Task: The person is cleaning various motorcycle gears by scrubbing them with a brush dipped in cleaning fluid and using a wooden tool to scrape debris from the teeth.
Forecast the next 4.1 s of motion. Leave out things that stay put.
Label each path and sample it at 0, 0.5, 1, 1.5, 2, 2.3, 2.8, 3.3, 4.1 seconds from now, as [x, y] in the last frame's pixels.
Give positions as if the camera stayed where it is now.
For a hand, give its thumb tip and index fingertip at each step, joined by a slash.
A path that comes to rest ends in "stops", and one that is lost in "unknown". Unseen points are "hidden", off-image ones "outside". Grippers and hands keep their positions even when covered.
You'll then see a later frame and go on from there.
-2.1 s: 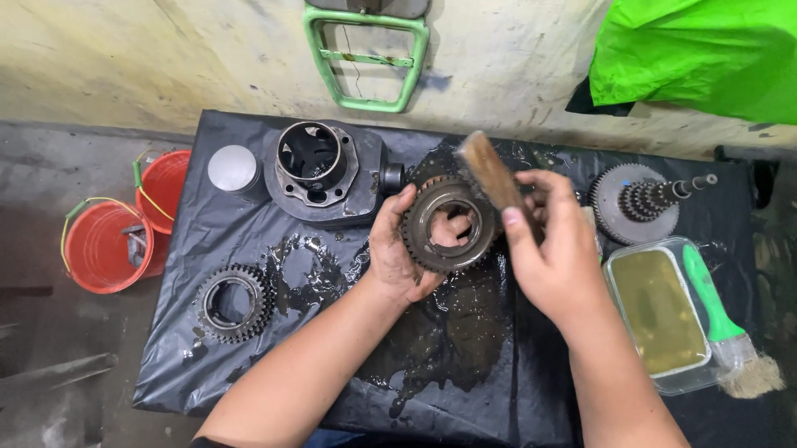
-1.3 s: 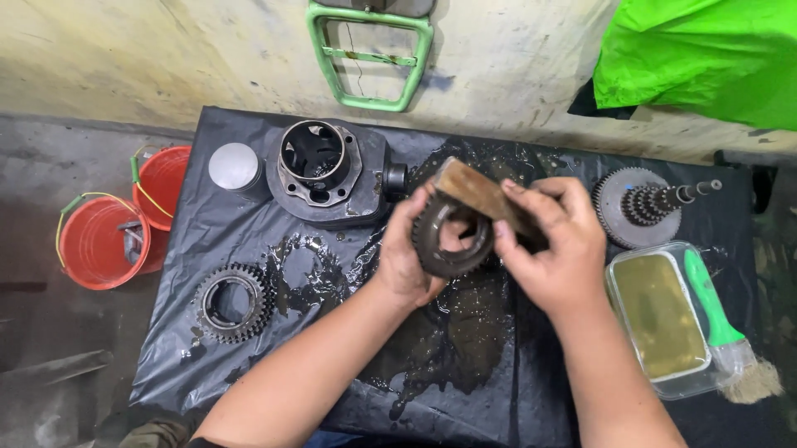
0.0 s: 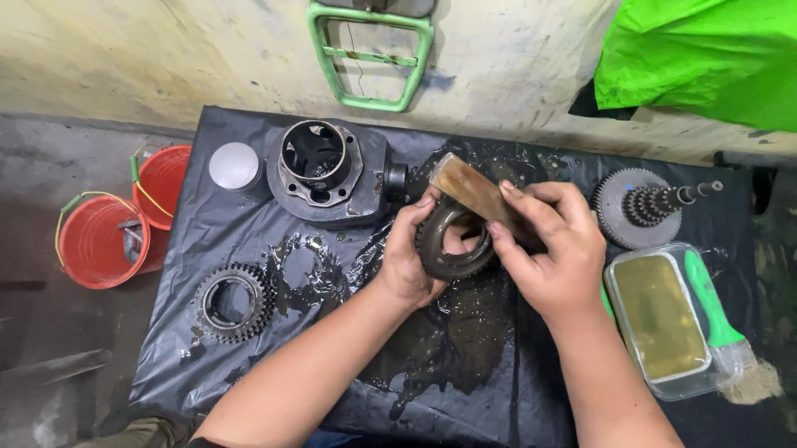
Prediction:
dark metal ring gear: [457, 235] [455, 237] [448, 228] [440, 219] [446, 220] [442, 202] [449, 200] [469, 226] [464, 224]
wooden wire brush: [501, 209] [499, 210] [518, 212] [526, 208] [524, 209] [532, 203] [515, 198] [515, 191] [512, 201]
left hand: [420, 193]/[457, 172] [417, 197]/[458, 191] [412, 191]/[452, 170] [398, 185]/[439, 170] [406, 189]/[440, 170] [409, 167]/[449, 160] [417, 158]/[456, 152] [440, 179]/[471, 168] [432, 184]/[462, 174]
right hand: [500, 222]/[507, 194] [501, 224]/[509, 197] [514, 225]/[522, 196] [519, 220]/[526, 190] [517, 221]/[528, 189] [530, 217]/[544, 189] [517, 212]/[534, 181] [516, 213]/[533, 181] [512, 215]/[526, 184]

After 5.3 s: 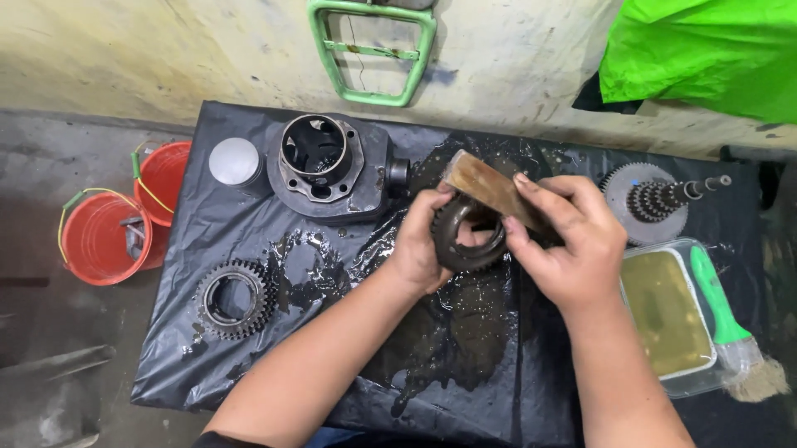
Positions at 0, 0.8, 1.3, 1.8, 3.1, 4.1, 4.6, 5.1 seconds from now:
dark metal ring gear: [472, 230] [470, 234] [448, 201] [466, 216] [461, 218] [462, 215] [460, 218] [459, 205]
wooden wire brush: [509, 202] [508, 205] [515, 201] [568, 178] [522, 192] [499, 206] [491, 230] [483, 272]
left hand: [432, 173]/[470, 156] [449, 182]/[480, 186] [415, 162]/[453, 150] [432, 179]/[472, 172] [430, 183]/[461, 178] [437, 173]/[461, 173] [431, 170]/[471, 168] [416, 165]/[473, 160]
right hand: [512, 211]/[520, 184] [512, 216]/[520, 189] [514, 214]/[522, 186] [562, 191]/[577, 160] [517, 204]/[529, 177] [498, 214]/[506, 184] [481, 235]/[494, 193] [469, 283]/[476, 235]

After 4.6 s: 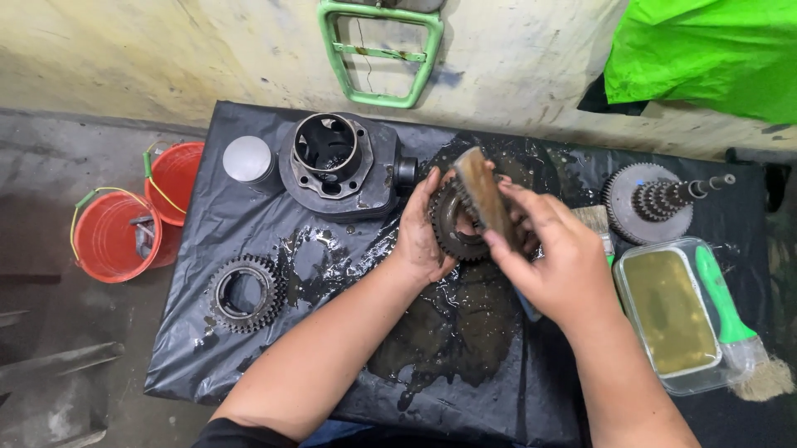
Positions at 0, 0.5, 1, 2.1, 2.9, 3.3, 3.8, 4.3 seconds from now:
dark metal ring gear: [468, 217] [468, 203] [480, 229] [474, 207] [477, 224] [479, 229] [482, 225] [481, 221]
wooden wire brush: [499, 228] [491, 269] [488, 256] [471, 278] [507, 247] [507, 253] [501, 268] [510, 257]
left hand: [440, 168]/[480, 167] [426, 164]/[482, 159] [447, 182]/[506, 179] [440, 174]/[486, 161] [450, 183]/[491, 160] [457, 189]/[488, 154] [456, 188]/[476, 162] [455, 186]/[475, 162]
right hand: [489, 233]/[503, 191] [477, 279]/[485, 233] [479, 261]/[502, 213] [460, 276]/[482, 235] [496, 235]/[521, 201] [492, 247]/[517, 206] stops

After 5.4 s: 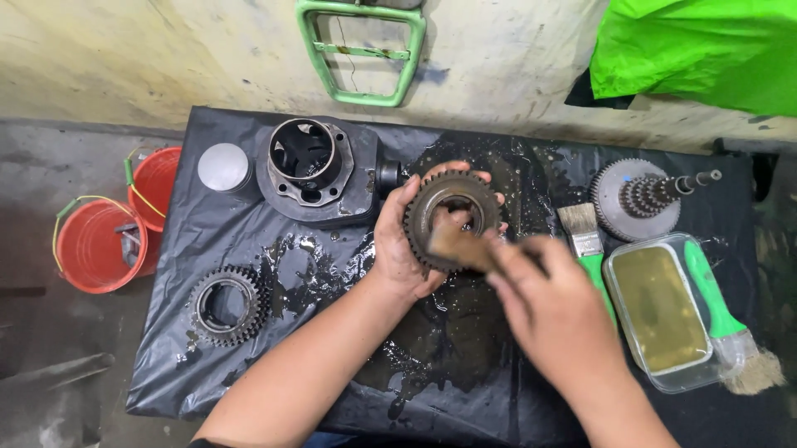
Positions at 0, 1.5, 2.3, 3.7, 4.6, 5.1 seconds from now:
dark metal ring gear: [452, 219] [469, 240] [464, 228] [497, 265] [477, 273] [452, 267]
wooden wire brush: [498, 261] [496, 226] [556, 235] [555, 274] [570, 289] [585, 317]
left hand: [415, 177]/[465, 167] [410, 172]/[495, 189] [428, 172]/[484, 180] [450, 235]/[485, 193] [458, 302]/[465, 266] [418, 295]/[419, 262]
right hand: [495, 281]/[492, 232] [497, 244]/[497, 197] [532, 258]/[556, 210] [524, 290]/[519, 277] [561, 295]/[558, 244] [587, 312]/[579, 262]

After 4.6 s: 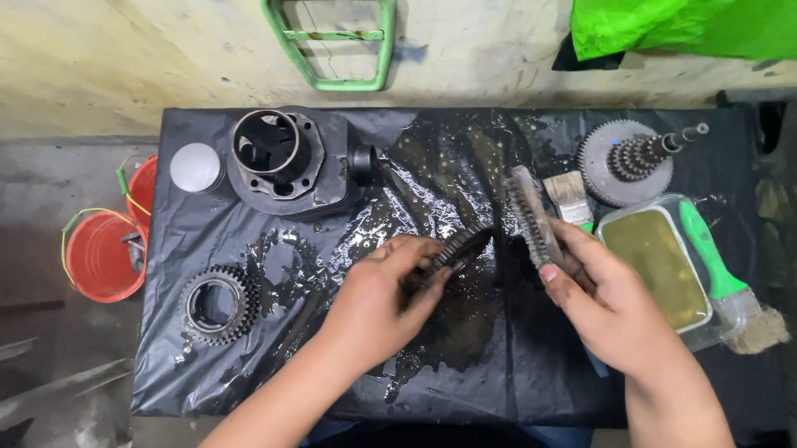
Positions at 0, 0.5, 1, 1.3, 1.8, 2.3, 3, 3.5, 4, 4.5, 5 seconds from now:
dark metal ring gear: [456, 256] [434, 252] [436, 255] [429, 256] stops
wooden wire brush: [555, 264] [573, 292] [562, 303] [556, 310] [544, 309] [534, 299] [482, 291] [481, 284] [483, 285] stops
left hand: [439, 288]/[443, 250] [401, 283]/[400, 250] [404, 287]/[403, 253] [398, 282]/[396, 259] [405, 273]/[401, 253] [406, 273]/[382, 234] [447, 293]/[405, 216] [451, 292]/[414, 221] [446, 291]/[408, 218] stops
right hand: [545, 272]/[541, 219] [574, 287]/[564, 236] [556, 298]/[546, 252] [549, 308]/[540, 254] [536, 308]/[526, 257] [527, 306]/[522, 259] [463, 291]/[464, 252] [463, 286]/[463, 248] [470, 292]/[464, 248] [473, 294]/[469, 251] [472, 296]/[470, 256]

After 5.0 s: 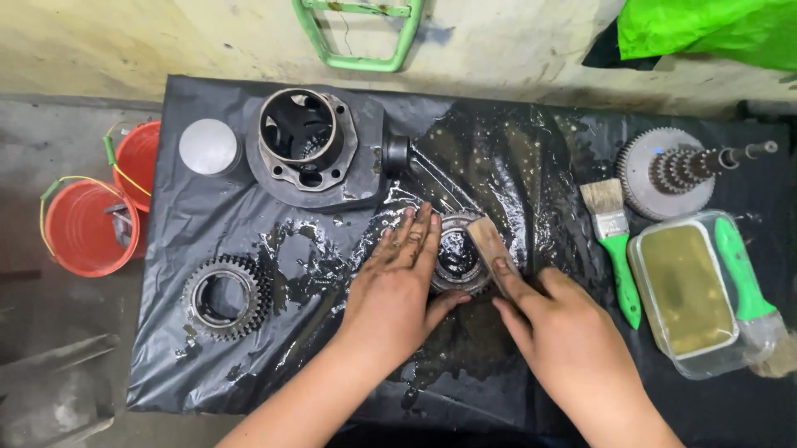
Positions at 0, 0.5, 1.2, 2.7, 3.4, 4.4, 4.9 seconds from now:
wooden wire brush: [514, 296] [511, 289] [518, 295] [513, 293] [520, 295] [491, 258] [512, 278]
right hand: [500, 301]/[500, 258] [496, 301]/[492, 247] [503, 303]/[492, 241] [493, 304]/[495, 241] [496, 302]/[497, 239] [478, 275]/[473, 216] [492, 285]/[486, 225]

